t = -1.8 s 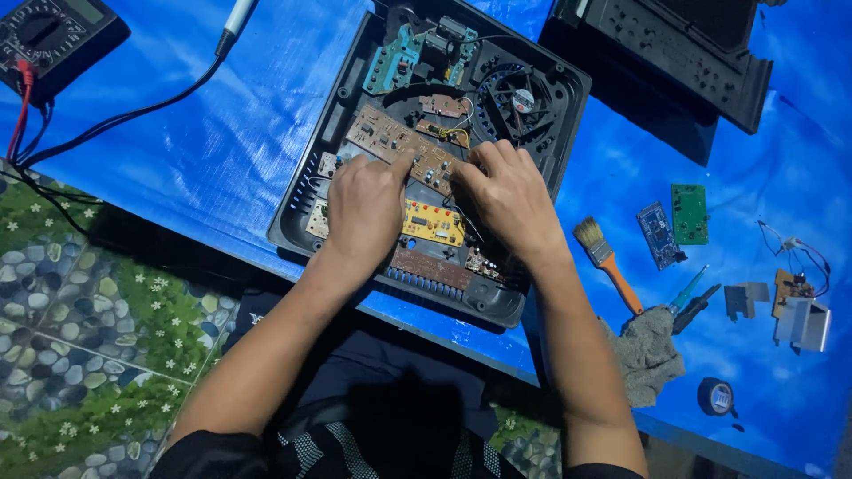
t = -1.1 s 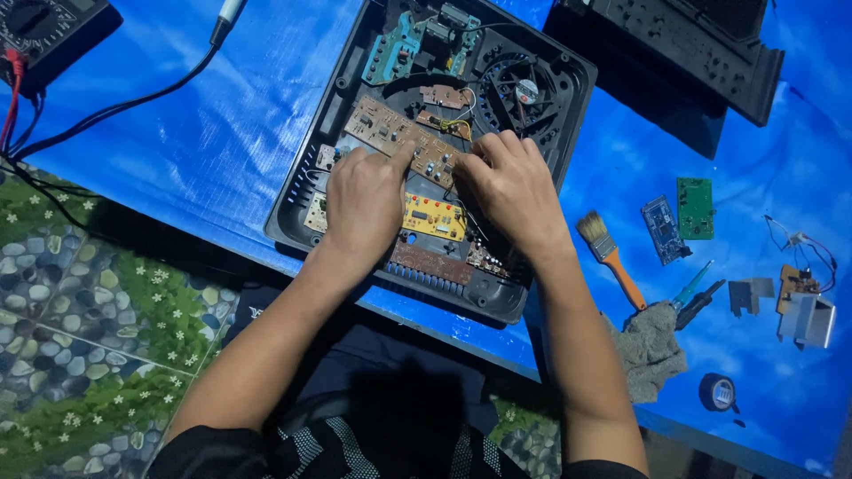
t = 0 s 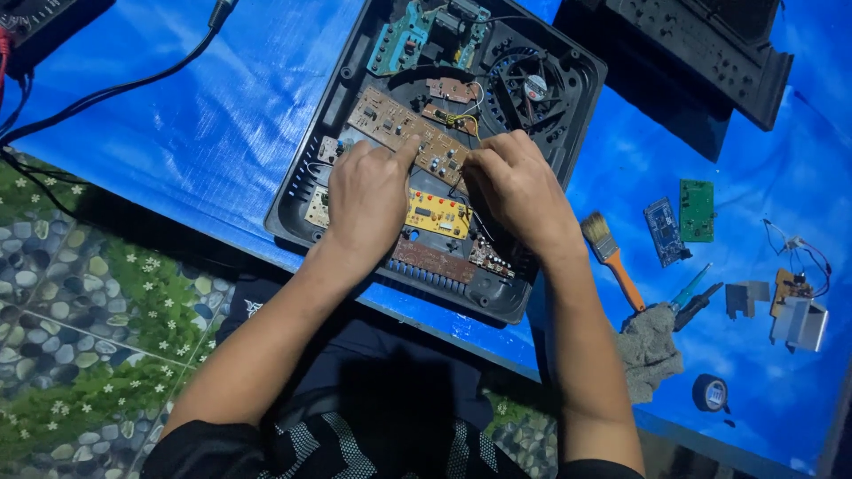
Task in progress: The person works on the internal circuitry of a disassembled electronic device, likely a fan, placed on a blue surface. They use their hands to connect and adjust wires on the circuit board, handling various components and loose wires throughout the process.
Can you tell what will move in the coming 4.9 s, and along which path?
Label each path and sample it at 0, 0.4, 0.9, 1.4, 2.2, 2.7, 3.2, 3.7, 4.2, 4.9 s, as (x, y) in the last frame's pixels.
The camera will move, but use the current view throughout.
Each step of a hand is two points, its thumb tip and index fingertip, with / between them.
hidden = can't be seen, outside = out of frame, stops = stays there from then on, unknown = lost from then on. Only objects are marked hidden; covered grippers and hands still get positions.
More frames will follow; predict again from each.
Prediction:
right hand: (474, 166)/(467, 161) (470, 164)/(465, 160) (469, 160)/(467, 158) (472, 157)/(472, 154) (466, 149)/(464, 155) (468, 149)/(465, 156) (464, 150)/(462, 154) (464, 151)/(457, 155) (463, 152)/(456, 158) (474, 150)/(468, 144)

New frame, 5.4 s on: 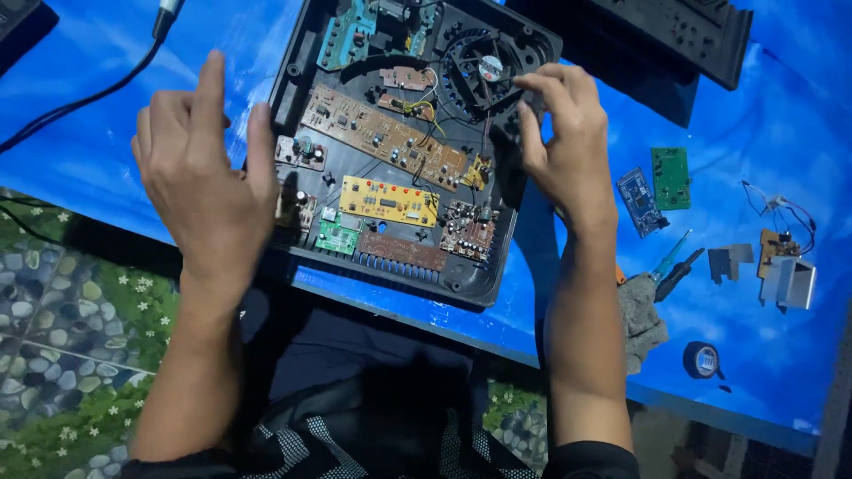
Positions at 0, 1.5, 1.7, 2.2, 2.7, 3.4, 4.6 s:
left hand: (254, 106)/(223, 57) (227, 150)/(232, 158) (229, 153)/(231, 156) (222, 147)/(233, 157) (228, 143)/(235, 143) (231, 139)/(235, 134) (233, 145)/(226, 122)
right hand: (524, 108)/(519, 83) (726, 162)/(744, 130) (710, 163)/(726, 129) (608, 160)/(612, 129) (518, 121)/(534, 75) (496, 108)/(502, 87) (480, 115)/(484, 99)

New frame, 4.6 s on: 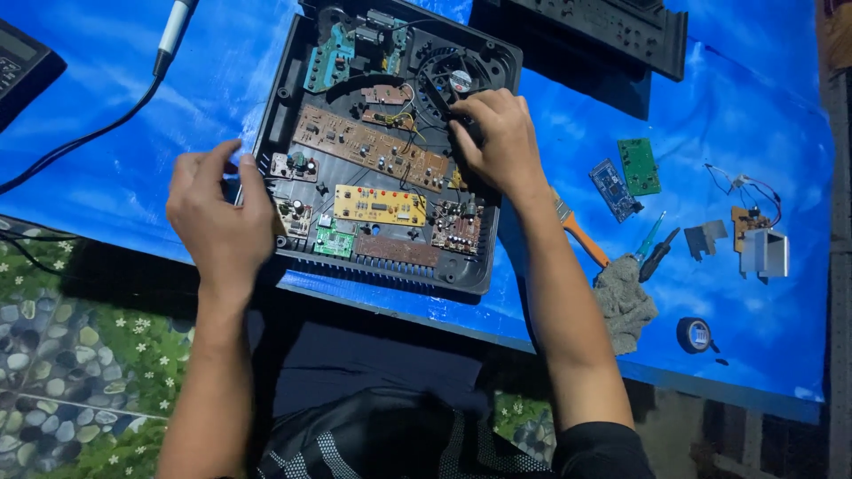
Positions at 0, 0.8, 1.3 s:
left hand: (248, 160)/(241, 142) (433, 115)/(419, 105) (447, 97)/(441, 99)
right hand: (456, 125)/(457, 110) (462, 122)/(462, 109) (469, 114)/(473, 103)

